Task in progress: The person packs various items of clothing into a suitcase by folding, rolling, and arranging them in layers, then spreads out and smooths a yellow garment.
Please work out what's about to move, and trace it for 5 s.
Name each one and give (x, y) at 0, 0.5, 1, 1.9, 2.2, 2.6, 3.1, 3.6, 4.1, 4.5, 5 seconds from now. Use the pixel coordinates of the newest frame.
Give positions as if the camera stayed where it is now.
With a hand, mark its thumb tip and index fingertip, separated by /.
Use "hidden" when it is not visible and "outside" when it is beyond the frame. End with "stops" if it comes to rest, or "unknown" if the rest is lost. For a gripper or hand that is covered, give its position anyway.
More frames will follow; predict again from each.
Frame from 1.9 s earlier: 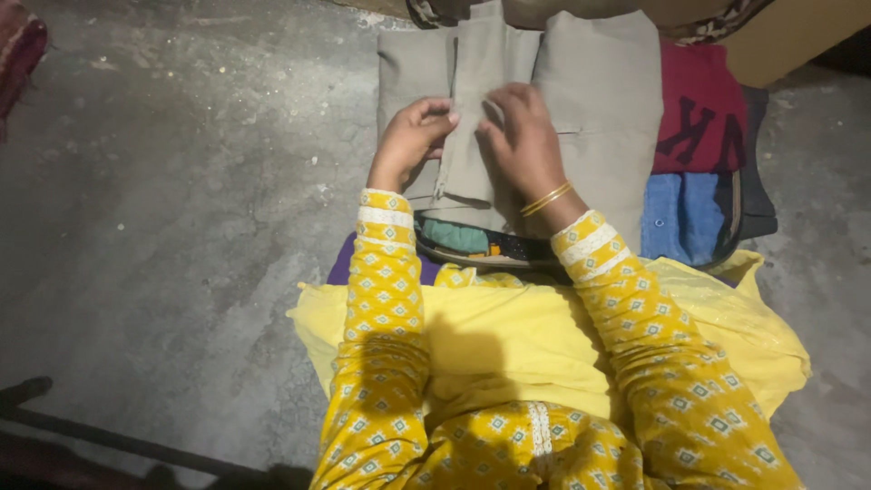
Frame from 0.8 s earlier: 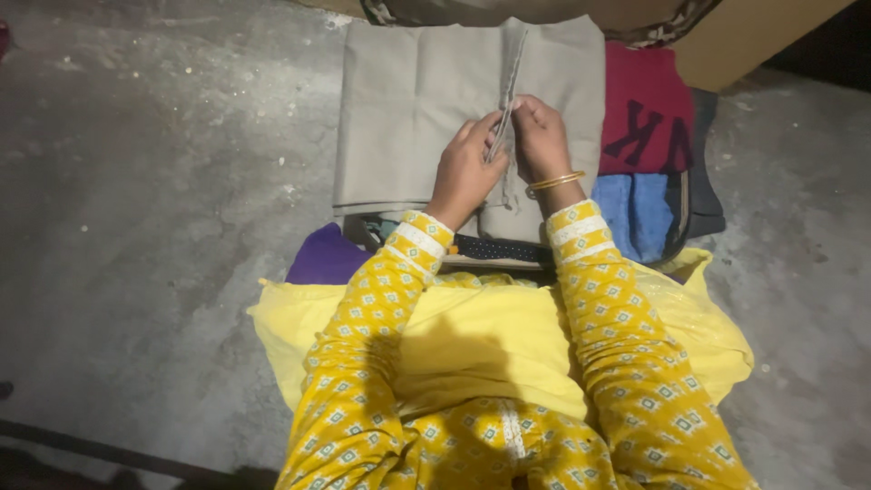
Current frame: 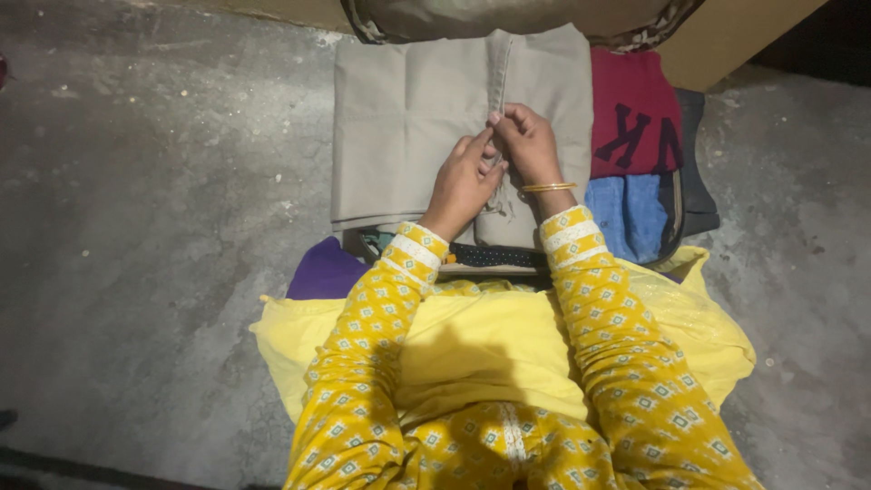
grey trousers: (463, 131) (470, 125) (456, 142) (456, 141) (459, 132) (464, 137) (458, 135) (452, 133) (422, 129) (403, 151) (437, 148)
left hand: (503, 167)/(491, 127) (389, 113)/(366, 86) (340, 125)/(348, 129) (332, 119)/(343, 119) (314, 110)/(333, 105) (350, 125)/(332, 110) (433, 131)/(363, 96) (458, 136)/(399, 100) (259, 108)/(253, 94) (159, 170)/(170, 146) (182, 164)/(164, 147)
right hand: (493, 116)/(492, 120) (491, 116)/(495, 114) (418, 111)/(426, 88) (414, 136)/(430, 131) (442, 114)/(450, 113) (456, 126)/(464, 125) (456, 132)/(473, 107) (471, 149)/(489, 114) (476, 152)/(495, 107) (596, 133)/(608, 72) (695, 148)/(702, 129)

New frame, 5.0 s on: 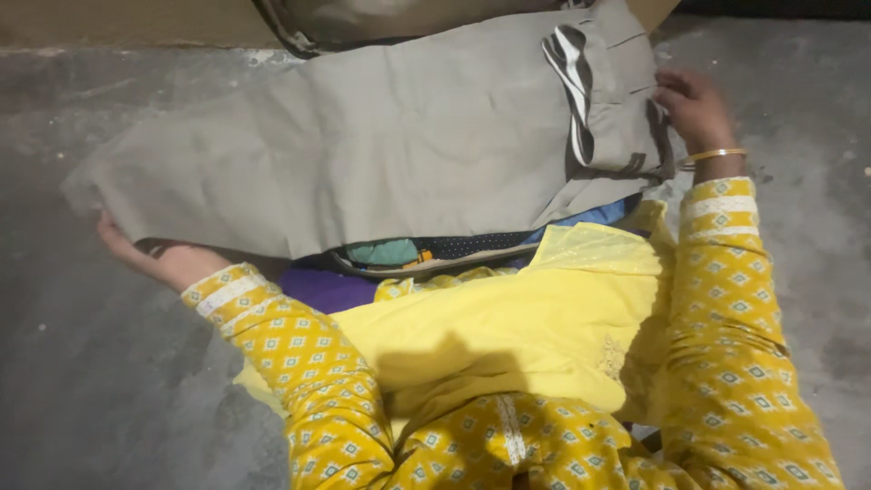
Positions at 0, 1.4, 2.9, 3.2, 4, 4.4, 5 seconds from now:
grey trousers: (401, 143) (448, 135) (436, 136) (437, 135) (478, 88) (430, 63) (400, 157)
left hand: (132, 216)/(108, 202) (203, 116)/(162, 63) (517, 153)/(479, 102) (502, 107)/(478, 114) unknown
right hand: (656, 91)/(659, 70) (748, 46)/(758, 48) (529, 133)/(523, 97) (526, 112)/(524, 110) (493, 206)/(471, 180) (585, 114)/(613, 96) (602, 157)/(604, 115)

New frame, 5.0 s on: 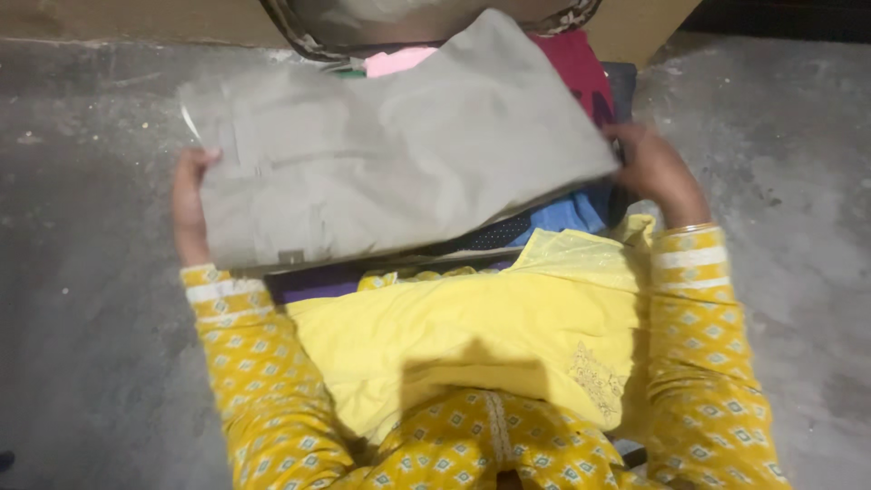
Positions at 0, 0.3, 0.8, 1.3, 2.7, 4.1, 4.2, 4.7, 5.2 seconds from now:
grey trousers: (408, 157) (407, 160) (426, 131) (466, 108) (465, 113) (449, 120) (452, 122) (450, 111) (459, 117)
left hand: (211, 151)/(241, 133) (234, 182)/(245, 181) (231, 173)/(216, 150) (287, 174)/(305, 151) (281, 125)/(285, 129) (390, 218)/(387, 202) (392, 212)/(389, 201) (388, 177)/(386, 154) (375, 212)/(373, 198)
right hand: (613, 168)/(617, 127) (562, 103)/(570, 83) (588, 59)/(597, 50) (659, 134)/(657, 121) (529, 86)/(547, 58) (437, 45)/(437, 54) (441, 41)/(437, 51) (419, 184)/(410, 137) (463, 115)/(467, 100)

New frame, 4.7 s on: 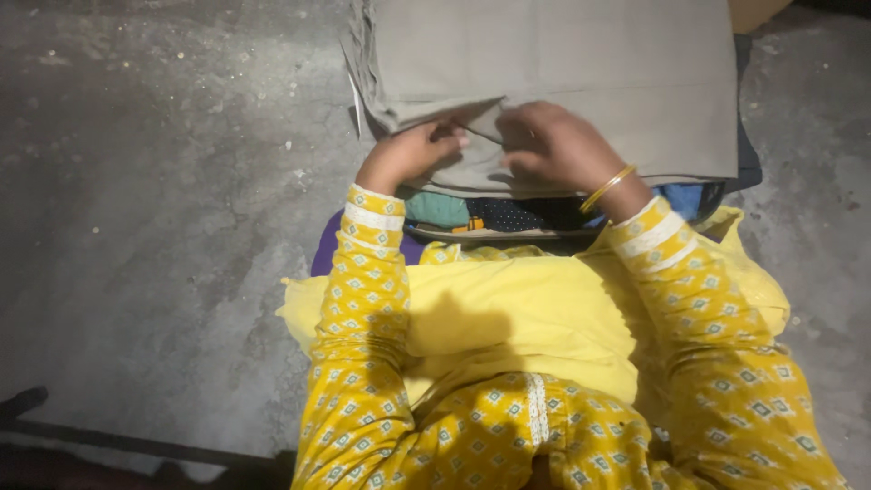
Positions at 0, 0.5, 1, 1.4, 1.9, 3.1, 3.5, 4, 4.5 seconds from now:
grey trousers: (547, 84) (553, 92) (547, 88) (553, 89) (549, 86) (551, 106) (549, 97) (557, 94) (556, 95)
left hand: (467, 150)/(463, 126) (447, 186)/(445, 171) (440, 181)/(437, 175) (440, 159)/(432, 150) (400, 167)/(381, 116) (370, 101)/(344, 73) (329, 81)/(336, 63) (510, 123)/(475, 70) (468, 98)/(420, 57)
right hand: (505, 160)/(502, 109) (556, 90)/(564, 73) (606, 190)/(605, 178) (606, 173)/(615, 163) (448, 185)/(436, 124) (374, 87)/(372, 47) (355, 135)/(360, 84) (461, 113)/(473, 62) (548, 86)/(568, 48)

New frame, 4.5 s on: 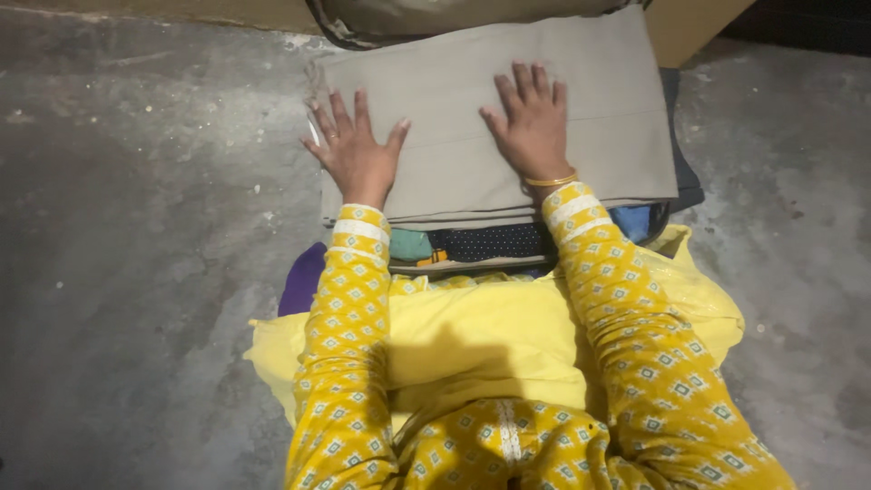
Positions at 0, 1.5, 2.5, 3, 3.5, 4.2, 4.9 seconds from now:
grey trousers: (493, 120) (511, 122) (540, 112) (548, 109) stops
left hand: (410, 126)/(361, 89) (339, 109)/(310, 111) (425, 120)/(450, 71) (412, 113)/(418, 71) (493, 164)/(473, 104) stops
right hand: (484, 112)/(500, 77) (391, 132)/(395, 79) (517, 82)/(501, 89) (510, 119)/(515, 80) (480, 97)/(483, 55) (475, 99)/(480, 63) (667, 119)/(698, 96)

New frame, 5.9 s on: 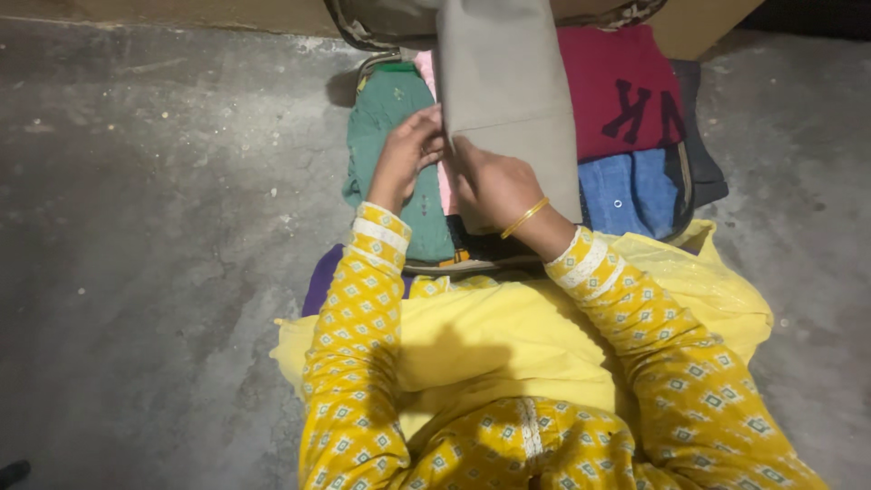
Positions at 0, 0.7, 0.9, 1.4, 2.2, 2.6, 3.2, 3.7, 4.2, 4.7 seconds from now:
grey trousers: (508, 109) (506, 120) (503, 117) (503, 117) (503, 125) (504, 121) (572, 125) (548, 138) (497, 128) (475, 138)
left hand: (436, 124)/(442, 110) (460, 150)/(443, 118) (485, 155)/(465, 105) (512, 171)/(479, 117) (383, 122)/(361, 102) (394, 134)/(370, 108) (403, 140)/(380, 110) (405, 142)/(380, 110) (407, 146)/(367, 101) (407, 145)/(369, 103)
right hand: (457, 177)/(454, 140) (455, 81)/(466, 35) (456, 82)/(466, 37) (462, 74)/(477, 36) (444, 178)/(458, 92) (461, 120)/(482, 78) (625, 109)/(607, 91) (599, 119)/(597, 107) (552, 79)/(558, 37) (515, 122)/(511, 99)

